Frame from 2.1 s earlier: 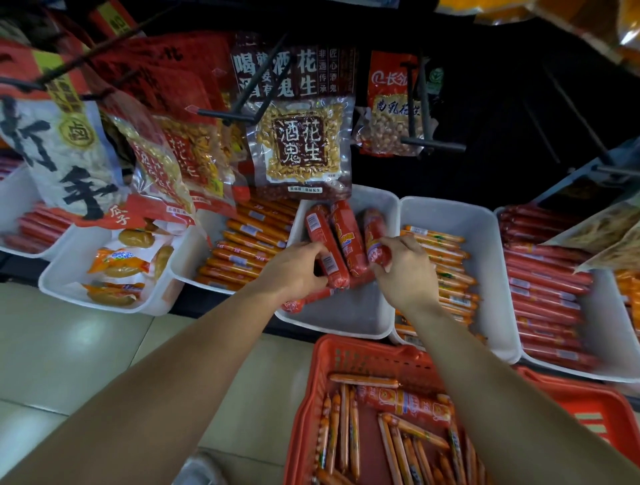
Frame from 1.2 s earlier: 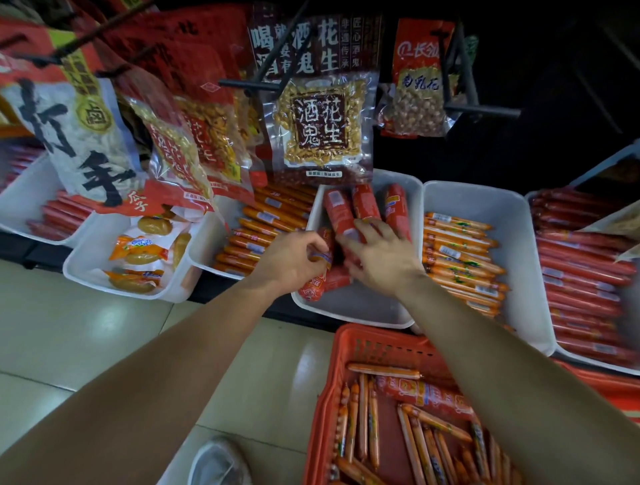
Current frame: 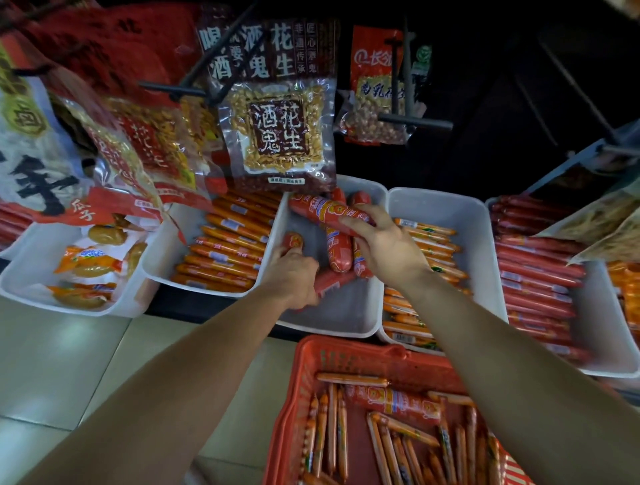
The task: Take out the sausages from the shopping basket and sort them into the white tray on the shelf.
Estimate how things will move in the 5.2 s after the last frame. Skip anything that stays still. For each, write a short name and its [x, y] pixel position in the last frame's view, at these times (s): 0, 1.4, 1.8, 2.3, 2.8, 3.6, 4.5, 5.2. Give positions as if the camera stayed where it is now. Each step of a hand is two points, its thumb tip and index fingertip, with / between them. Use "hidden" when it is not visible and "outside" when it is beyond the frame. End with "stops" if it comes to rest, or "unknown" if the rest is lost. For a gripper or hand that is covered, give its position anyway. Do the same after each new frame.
thick red sausage with barcode: [328, 212] [311, 207] [311, 207] [319, 214] [319, 214] [326, 203] [325, 273] [322, 276]
thick red sausage: [339, 245] [337, 241] [337, 254] [338, 278] stops
thick red sausage: [361, 232] [358, 280] [360, 287] stops
thick red sausage: [329, 280] [300, 268] [299, 279] [301, 282] [301, 281] [303, 278] [300, 266] [296, 273]
thick red sausage: [292, 250] [276, 305] [276, 305] [276, 305] [276, 305] [276, 305] [276, 305] hidden
left hand: [322, 294]/[313, 276] [307, 260]/[302, 230] [314, 251]/[308, 219] [312, 248]/[312, 224] [308, 249]/[308, 223] [307, 252]/[309, 226] [305, 284]/[303, 272] outside/[386, 474]
right hand: [363, 242]/[341, 215] [338, 250]/[349, 198] [319, 231]/[327, 190] [332, 237]/[344, 222] [329, 217]/[351, 209] [330, 216]/[339, 191] [317, 279]/[332, 273] outside/[533, 479]

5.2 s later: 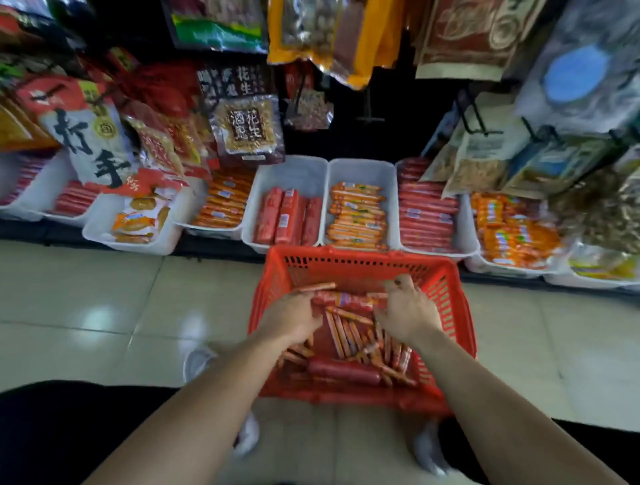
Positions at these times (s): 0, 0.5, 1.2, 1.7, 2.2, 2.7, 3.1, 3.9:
bunch of thin orange sausages: hidden hidden hidden [337, 346] [340, 347] [330, 335] [329, 320] [331, 328]
bunch of thin orange sausages: hidden [391, 321] [391, 321] [391, 321] [388, 313] [387, 318] [385, 325] [360, 321]
left hand: [321, 314]/[314, 299] [336, 348]/[324, 320] [331, 342]/[342, 318] [332, 350]/[335, 331] [341, 356]/[345, 338] [328, 334]/[324, 329] [334, 324]/[329, 315] [330, 337]/[328, 330]
right hand: [376, 308]/[382, 287] [379, 367]/[386, 336] [381, 379]/[382, 361] [401, 340]/[408, 331] [370, 345]/[398, 314] [379, 338]/[400, 330] [385, 346]/[396, 340] [355, 336]/[366, 325]

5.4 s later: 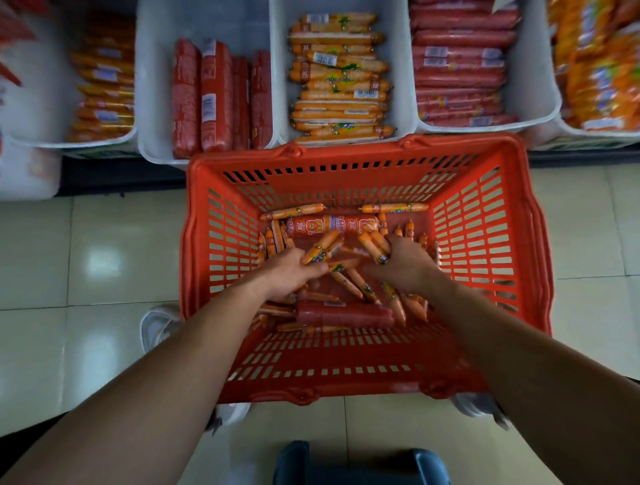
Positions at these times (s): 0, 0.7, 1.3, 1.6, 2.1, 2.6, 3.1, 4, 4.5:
bunch of thin orange sausages: [321, 250] [270, 140] [222, 118] [278, 111] [322, 126] [324, 124] hidden hidden hidden
bunch of thin orange sausages: [376, 247] [390, 100] [316, 117] [328, 112] hidden hidden hidden hidden hidden
bunch of thin orange sausages: hidden [287, 257] [287, 257] [287, 257] [287, 257] [287, 257] [287, 257] [284, 238] [292, 251]
bunch of thin orange sausages: hidden [402, 258] [402, 258] [402, 258] [402, 258] [402, 258] [402, 258] [389, 251] [383, 254]
thin orange sausage: hidden hidden hidden hidden hidden [322, 98] [318, 50] stops
left hand: [329, 264]/[317, 279] [278, 157]/[269, 175] [221, 126]/[219, 140] [272, 124]/[265, 124] [329, 113]/[324, 101] [258, 116]/[260, 110] [301, 230]/[297, 229] [310, 254]/[263, 230] [314, 253]/[272, 246]
right hand: [365, 267]/[378, 258] [358, 128]/[388, 113] [319, 141]/[316, 97] [328, 102]/[311, 10] [342, 147]/[336, 116] [343, 107]/[340, 71] [391, 195]/[385, 182] [375, 270]/[416, 230] [371, 276]/[393, 258]

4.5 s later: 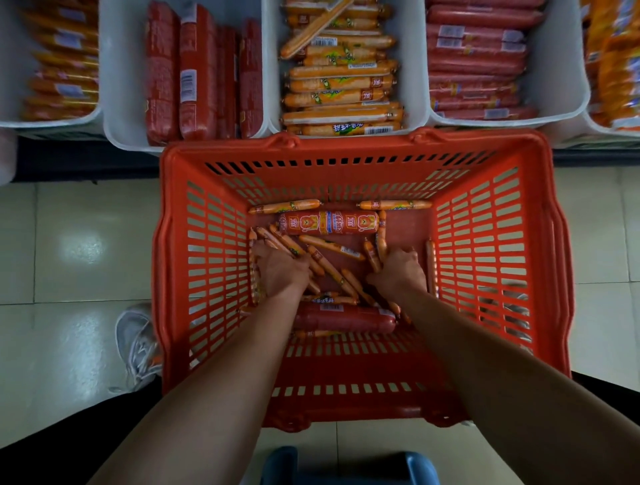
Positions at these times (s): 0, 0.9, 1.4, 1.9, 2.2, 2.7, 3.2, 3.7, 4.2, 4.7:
bunch of thin orange sausages: [283, 250] [293, 248] [289, 243] [270, 221] [251, 152] [198, 62] [206, 66] [184, 79] [191, 69] [201, 81]
bunch of thin orange sausages: [380, 255] [403, 250] [365, 242] [353, 218] [386, 152] [352, 60] [316, 77] [335, 87] [327, 95] [300, 100]
left hand: [307, 253]/[261, 244] [307, 249]/[284, 254] [309, 242]/[298, 252] [288, 240]/[279, 231] [268, 202]/[258, 176] [212, 129]/[204, 97] [216, 128]/[209, 99] [195, 134]/[188, 112] [202, 119]/[200, 92] [208, 130]/[204, 100]
right hand: [367, 279]/[390, 260] [390, 272]/[402, 263] [361, 271]/[371, 260] [356, 264]/[366, 251] [399, 222]/[422, 197] [367, 113]/[373, 84] [339, 104]/[318, 55] [390, 106]/[384, 49] [393, 92]/[361, 71] [308, 102]/[296, 90]

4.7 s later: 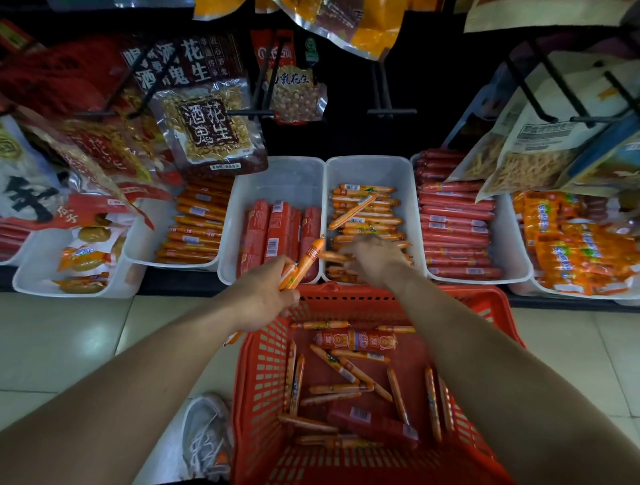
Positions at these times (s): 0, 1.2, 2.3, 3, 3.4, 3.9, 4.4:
bunch of thin orange sausages: [301, 267] [357, 266] [374, 274] hidden hidden hidden hidden
bunch of thin orange sausages: hidden hidden [395, 400] [395, 400] [388, 388] [365, 381] [384, 374]
left hand: [300, 291]/[300, 275] [361, 277]/[359, 273] [349, 306]/[344, 302] [337, 396]/[336, 374] [330, 393]/[334, 385] [327, 411]/[332, 391] [330, 410]/[337, 393]
right hand: [348, 262]/[340, 253] [387, 280]/[379, 266] [417, 293]/[411, 281] [400, 394]/[409, 386] [380, 387]/[393, 385] [374, 392]/[373, 385] [391, 393]/[387, 361]

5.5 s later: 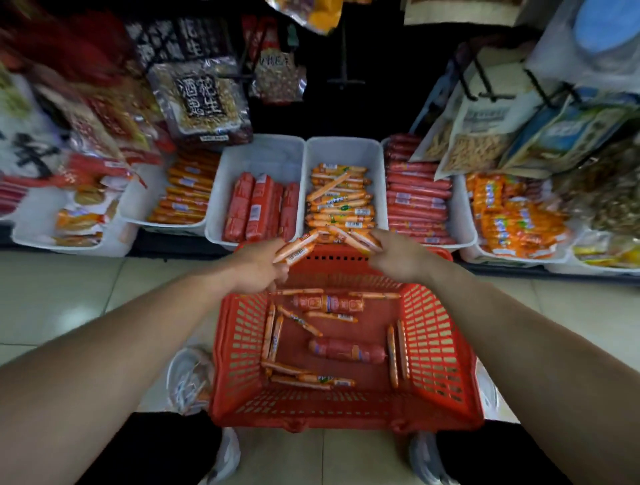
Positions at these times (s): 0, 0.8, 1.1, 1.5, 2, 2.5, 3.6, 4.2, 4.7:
bunch of thin orange sausages: [297, 249] [324, 220] [354, 221] [340, 219] [340, 219] [340, 219] hidden hidden hidden
thin orange sausage: [329, 186] [329, 186] [329, 186] [329, 186] [334, 180] [341, 176] hidden hidden hidden
left hand: [285, 265]/[286, 264] [313, 228]/[318, 215] [347, 223]/[356, 209] [307, 206]/[308, 199] [331, 195]/[330, 181] [332, 197]/[338, 183] [321, 284]/[326, 281] [314, 327]/[308, 313] [326, 311]/[325, 286]
right hand: [370, 260]/[365, 250] [390, 232]/[384, 220] [397, 228]/[393, 215] [360, 237]/[360, 215] [363, 213]/[362, 206] [376, 212]/[372, 208] [383, 284]/[381, 261] [359, 350]/[364, 328] [347, 356]/[343, 332]

